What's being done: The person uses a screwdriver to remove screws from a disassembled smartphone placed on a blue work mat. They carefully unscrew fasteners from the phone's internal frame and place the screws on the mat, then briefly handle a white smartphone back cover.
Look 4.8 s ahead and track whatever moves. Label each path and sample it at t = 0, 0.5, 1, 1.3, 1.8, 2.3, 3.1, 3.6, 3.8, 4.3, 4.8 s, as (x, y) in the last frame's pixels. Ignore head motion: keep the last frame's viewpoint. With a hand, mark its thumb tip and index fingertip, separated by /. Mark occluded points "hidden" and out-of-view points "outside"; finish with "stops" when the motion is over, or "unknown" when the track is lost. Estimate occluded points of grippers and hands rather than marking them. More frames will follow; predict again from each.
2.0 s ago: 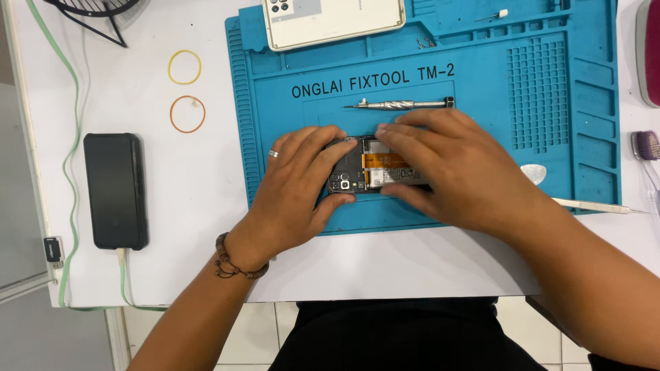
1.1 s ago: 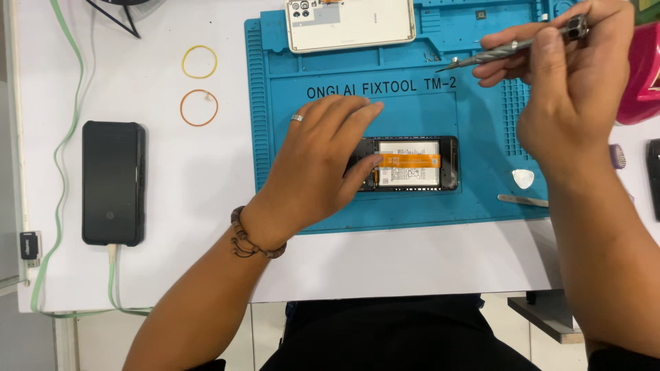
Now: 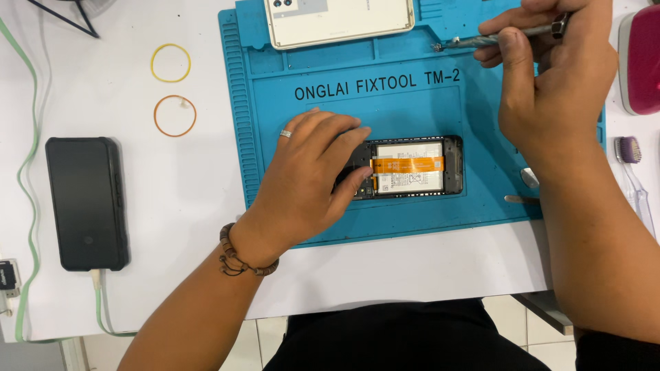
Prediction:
silver precision screwdriver: (497, 39) (477, 94) (505, 90) (504, 85) (530, 73) (560, 69) (568, 107) (556, 112) (551, 116) (542, 117) (536, 106)
tiny screw: hidden hidden hidden hidden hidden hidden (440, 143) (436, 140) (434, 135) (440, 136) (466, 129)
left hand: (368, 167)/(365, 133) (383, 134)/(382, 112) (411, 105)/(410, 104) (401, 97)/(401, 95) (408, 99)/(409, 96) (422, 84)/(406, 104) (431, 142)/(418, 102) (428, 139)/(415, 112) (425, 133)/(415, 111) (427, 136)/(420, 114) (458, 201)/(444, 180)
right hand: (513, 25)/(531, 13) (486, 76)/(508, 65) (507, 78)/(533, 62) (509, 70)/(535, 57) (535, 51)/(568, 42) (572, 42)/(594, 40) (535, 110)/(619, 67) (523, 110)/(604, 73) (513, 123)/(593, 98) (498, 121)/(581, 93) (509, 103)/(540, 80)

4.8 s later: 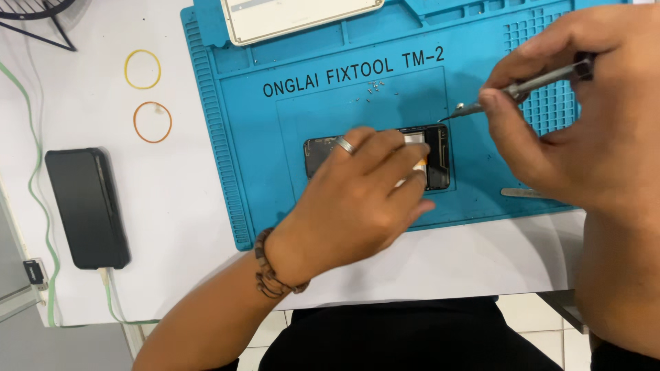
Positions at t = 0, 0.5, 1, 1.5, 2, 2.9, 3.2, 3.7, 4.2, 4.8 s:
silver precision screwdriver: (518, 91) (492, 108) (486, 114) (482, 122) (478, 128) (476, 127) (481, 126) (475, 129) (477, 124) (470, 129)
left hand: (433, 201)/(413, 181) (431, 186)/(432, 176) (430, 185)/(430, 176) (426, 186)/(428, 179) (426, 187)/(424, 184) (427, 185)/(431, 175) (424, 186)/(428, 176) (426, 192)/(430, 179) (425, 190)/(425, 184) (426, 192)/(429, 178)
right hand: (488, 87)/(521, 59) (462, 108)/(474, 104) (459, 115)/(470, 108) (454, 119)/(468, 102) (452, 120)/(470, 120) (460, 136)/(477, 125) (428, 131)/(500, 139) (428, 134)/(501, 136) (435, 133)/(490, 131) (446, 124)/(466, 129)

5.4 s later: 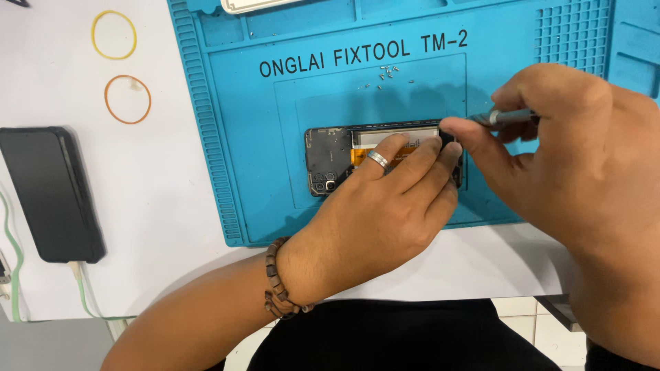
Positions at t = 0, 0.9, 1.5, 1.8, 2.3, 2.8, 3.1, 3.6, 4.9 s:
silver precision screwdriver: (497, 120) (574, 88) (613, 76) outside (586, 114) (568, 119) (565, 143) (548, 195) (502, 203)
tiny screw: hidden hidden hidden hidden (419, 163) (414, 158) (423, 153) (463, 201) (455, 192)
left hand: (442, 190)/(445, 178) (399, 105)/(398, 91) (403, 72)/(396, 96) (426, 120)/(427, 134) (410, 162)/(393, 119) (407, 158)/(389, 123) (410, 152)/(393, 114) (422, 174)/(441, 168) (432, 187)/(448, 174)
right hand: (446, 126)/(515, 104) (508, 86)/(623, 32) (553, 51)/outside (564, 68)/outside (527, 108)/(640, 39) (510, 121)/(521, 100) (500, 151)/(621, 140) (509, 190)/(555, 181) (463, 204)/(514, 211)

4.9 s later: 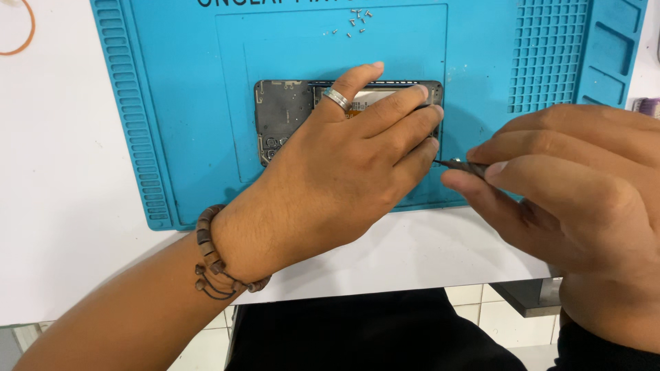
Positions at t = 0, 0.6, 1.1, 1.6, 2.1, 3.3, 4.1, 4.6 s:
silver precision screwdriver: (489, 172) (493, 175) (492, 175) (487, 181) (484, 183) (493, 167) (479, 170) (637, 163)
left hand: (408, 155)/(427, 141) (403, 167)/(415, 154) (403, 165)/(418, 156) (393, 160)/(415, 160) (393, 163)/(414, 163) (386, 166)/(418, 161) (382, 153)/(418, 164) (346, 51)/(352, 27)
right hand: (444, 174)/(501, 182) (451, 170)/(512, 187) (454, 187)/(509, 185) (480, 169)/(497, 190) (454, 180)/(501, 189) (468, 168)/(502, 178) (456, 175)/(496, 163) (580, 139)/outside

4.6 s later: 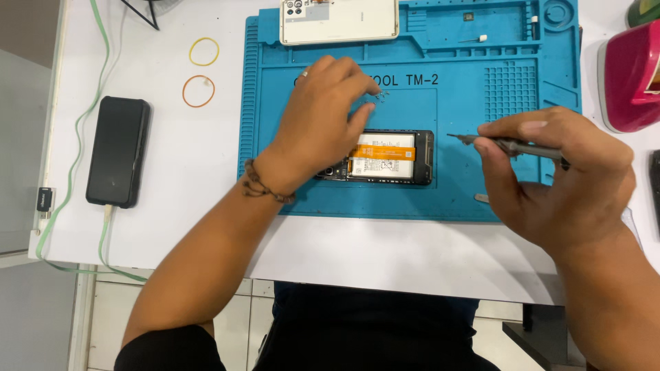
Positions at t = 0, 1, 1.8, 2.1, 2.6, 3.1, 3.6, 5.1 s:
silver precision screwdriver: (509, 146) (525, 125) (517, 131) (511, 138) (515, 105) (481, 105) (469, 113) (462, 123)
tiny screw: hidden hidden (413, 135) (413, 129) (435, 115) (427, 123) (426, 126) hidden
left hand: (371, 106)/(375, 94) (387, 114)/(383, 116) (403, 137)/(400, 111) (400, 133)/(397, 109) (411, 137)/(410, 117) (410, 184)/(417, 139) stops
right hand: (487, 140)/(532, 131) (496, 116)/(565, 95) (493, 131)/(551, 112) (485, 143)/(549, 136) (497, 105)/(548, 65) (470, 104)/(500, 63) (459, 122)/(467, 82) (445, 123)/(470, 119)

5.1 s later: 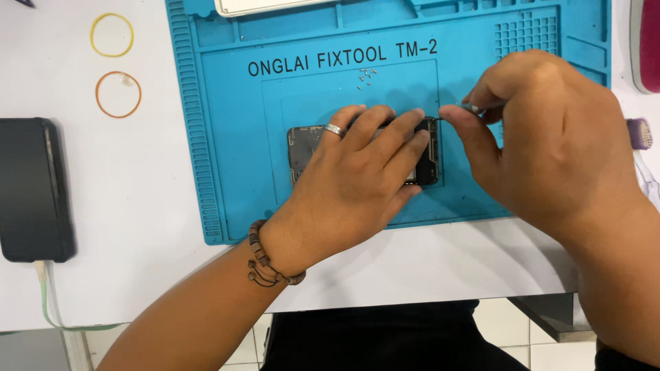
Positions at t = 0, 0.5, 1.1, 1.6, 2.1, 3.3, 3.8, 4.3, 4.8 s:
silver precision screwdriver: (474, 108) (476, 101) (478, 98) (474, 102) (475, 99) (523, 102) (546, 95) (554, 86) (561, 101)
left hand: (417, 187)/(422, 132) (416, 187)/(421, 135) (415, 189)/(422, 136) (416, 189)/(421, 134) (416, 188)/(421, 133) (365, 90)/(365, 97) (386, 95)/(383, 103) (404, 121)/(403, 82) (403, 116)/(396, 81)
right hand: (452, 108)/(486, 103) (440, 101)/(497, 82) (465, 111)/(488, 88) (457, 110)/(491, 86) (452, 108)/(489, 82) (481, 97)/(553, 71) (503, 80)/(598, 52) (517, 75)/(524, 71) (514, 98)/(603, 38)

